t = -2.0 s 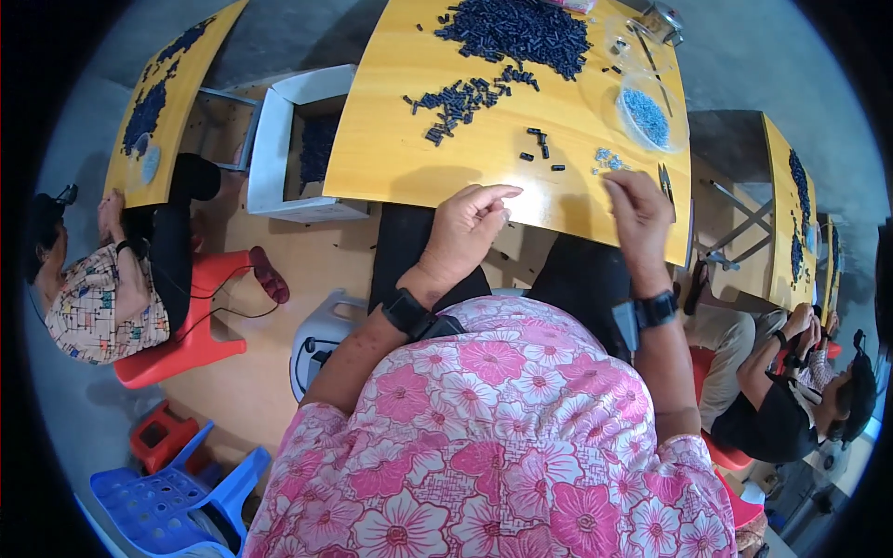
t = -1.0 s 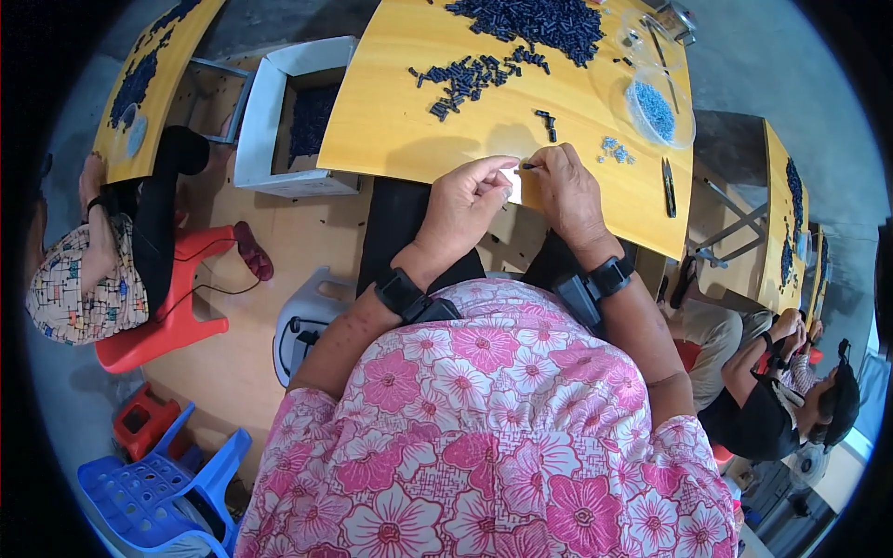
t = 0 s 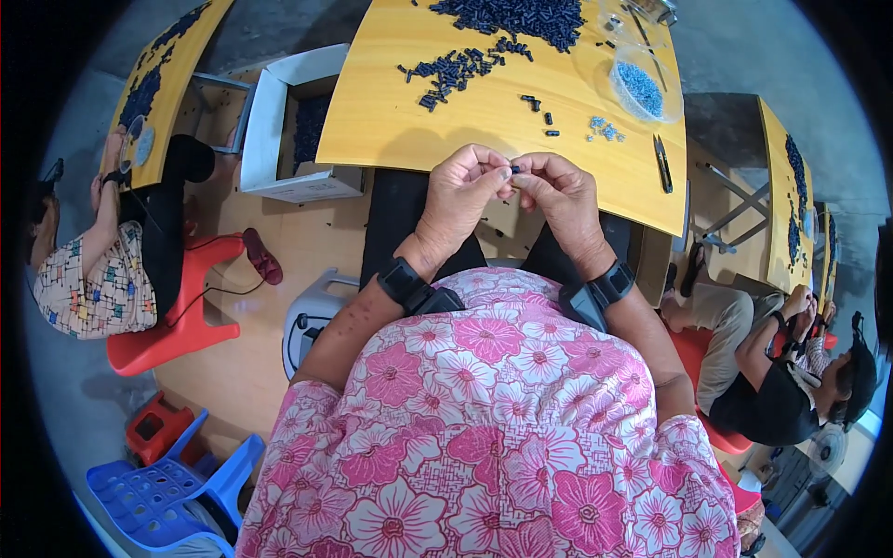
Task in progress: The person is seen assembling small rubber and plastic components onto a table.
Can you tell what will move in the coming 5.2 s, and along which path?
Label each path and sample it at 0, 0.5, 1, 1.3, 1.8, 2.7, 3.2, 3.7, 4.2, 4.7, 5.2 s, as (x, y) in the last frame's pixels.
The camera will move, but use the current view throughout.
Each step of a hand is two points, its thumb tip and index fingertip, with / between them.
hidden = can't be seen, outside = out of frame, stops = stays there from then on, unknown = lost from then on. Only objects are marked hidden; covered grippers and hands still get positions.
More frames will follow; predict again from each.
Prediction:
dark blue plastic sleeve: (515, 169) (516, 169) (506, 179) (513, 184) (518, 189) (532, 170) (531, 169) (530, 167) (532, 166) (530, 143) (525, 139)
tiny light blue insert: hidden hidden hidden hidden hidden hidden hidden hidden (579, 144) (531, 141) (526, 138)
left hand: (504, 171)/(506, 167) (504, 173)/(509, 169) (495, 186)/(501, 182) (506, 192)/(509, 189) (509, 196)/(514, 194) (526, 180)/(526, 175) (527, 179)/(526, 175) (527, 175)/(526, 171) (527, 175)/(528, 170) (524, 154)/(526, 152) (521, 150)/(522, 147)
right hand: (518, 179)/(513, 171) (522, 178)/(520, 165) (516, 184)/(511, 175) (523, 190)/(517, 182) (536, 194)/(528, 185) (599, 152)/(594, 141) (596, 154)/(595, 150) (594, 156)/(598, 153) (585, 149)/(583, 148) (540, 144)/(537, 143) (535, 143)/(531, 137)

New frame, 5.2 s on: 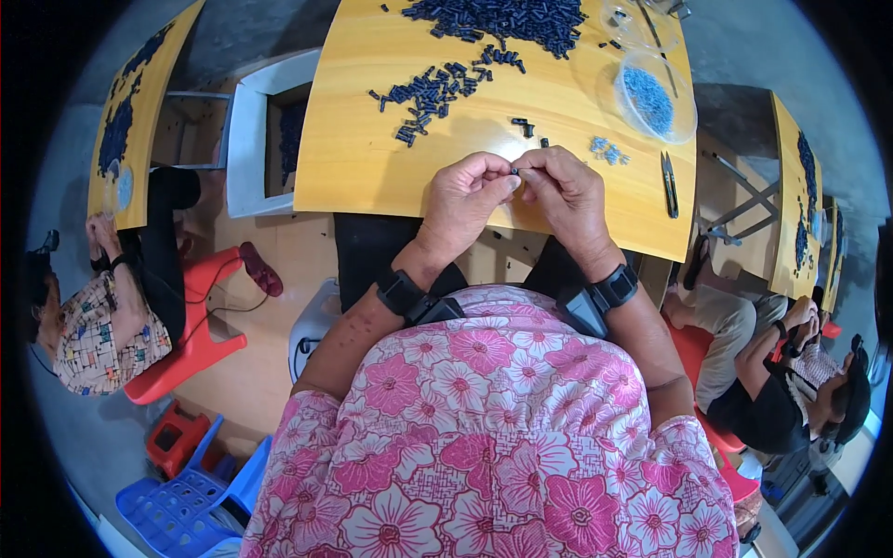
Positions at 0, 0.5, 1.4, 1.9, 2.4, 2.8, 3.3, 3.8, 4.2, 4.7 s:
dark blue plastic sleeve: (515, 173) (513, 177) (512, 175) (494, 156) (498, 163) (502, 164) stops
left hand: (511, 182)/(513, 177) (508, 186)/(510, 178) (508, 185)/(511, 176) (494, 165)/(495, 157) (500, 171)/(501, 164) stops
right hand: (526, 175)/(522, 169) (523, 172)/(520, 175) (522, 175)/(520, 176) (542, 166)/(541, 159) (535, 143)/(532, 137) (531, 143)/(533, 137) (514, 169)/(521, 157) (520, 156)/(519, 140) (519, 157)/(509, 151) (517, 157)/(506, 153)

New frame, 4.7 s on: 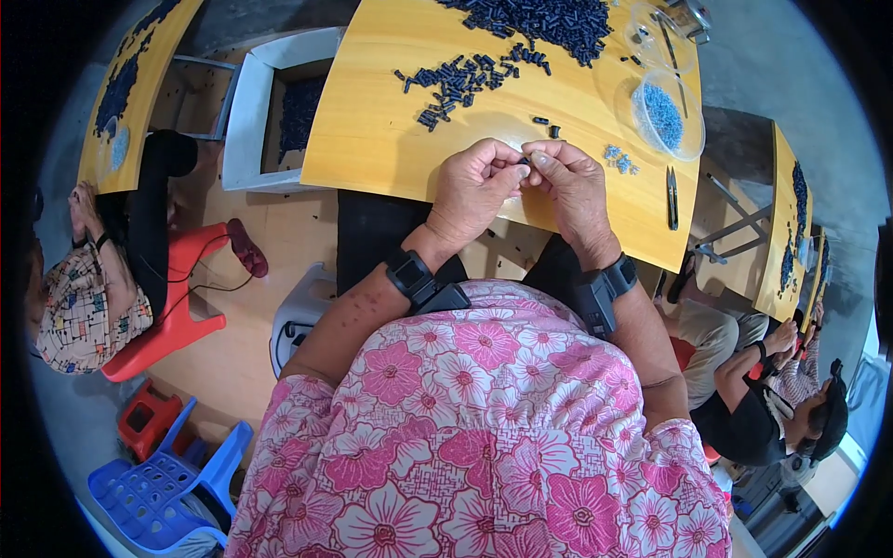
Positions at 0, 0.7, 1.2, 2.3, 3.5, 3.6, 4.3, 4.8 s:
dark blue plastic sleeve: (523, 162) (525, 162) (526, 162) (525, 161) (523, 162) (523, 163) (496, 176) (498, 177)
left hand: (521, 169)/(522, 165) (523, 169)/(523, 166) (523, 170)/(523, 166) (524, 170)/(524, 167) (520, 168)/(520, 168) (522, 169)/(521, 169) (494, 183)/(489, 180) (494, 185)/(491, 180)
right hand: (536, 155)/(525, 150) (538, 156)/(527, 152) (539, 156)/(527, 153) (536, 154)/(524, 153) (538, 180)/(527, 158) (538, 181)/(527, 159) (481, 132)/(475, 125) (456, 130)/(448, 122)

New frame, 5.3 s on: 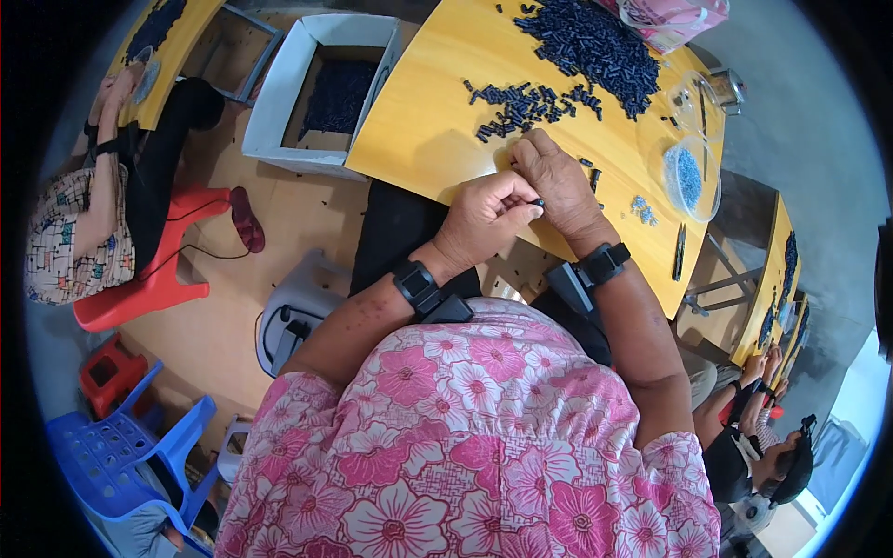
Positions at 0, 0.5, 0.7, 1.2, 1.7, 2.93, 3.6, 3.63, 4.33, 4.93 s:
dark blue plastic sleeve: (537, 202) (535, 190) (541, 188) (562, 201) stops
tiny black rubber ring: (513, 162) (551, 162) (567, 188) (576, 200) (575, 200) (574, 196) stops
left hand: (533, 210)/(531, 205) (532, 199)/(534, 192) (538, 197)/(539, 190) (557, 206)/(557, 200) (557, 210)/(559, 203) unknown
right hand: (518, 172)/(518, 159) (555, 171)/(553, 162) (573, 190)/(570, 182) (581, 203)/(584, 191) (580, 202)/(585, 192) (579, 200)/(584, 196) (583, 207)/(579, 200) (583, 207)/(579, 201) (575, 206)/(574, 191) (581, 190)/(581, 182)

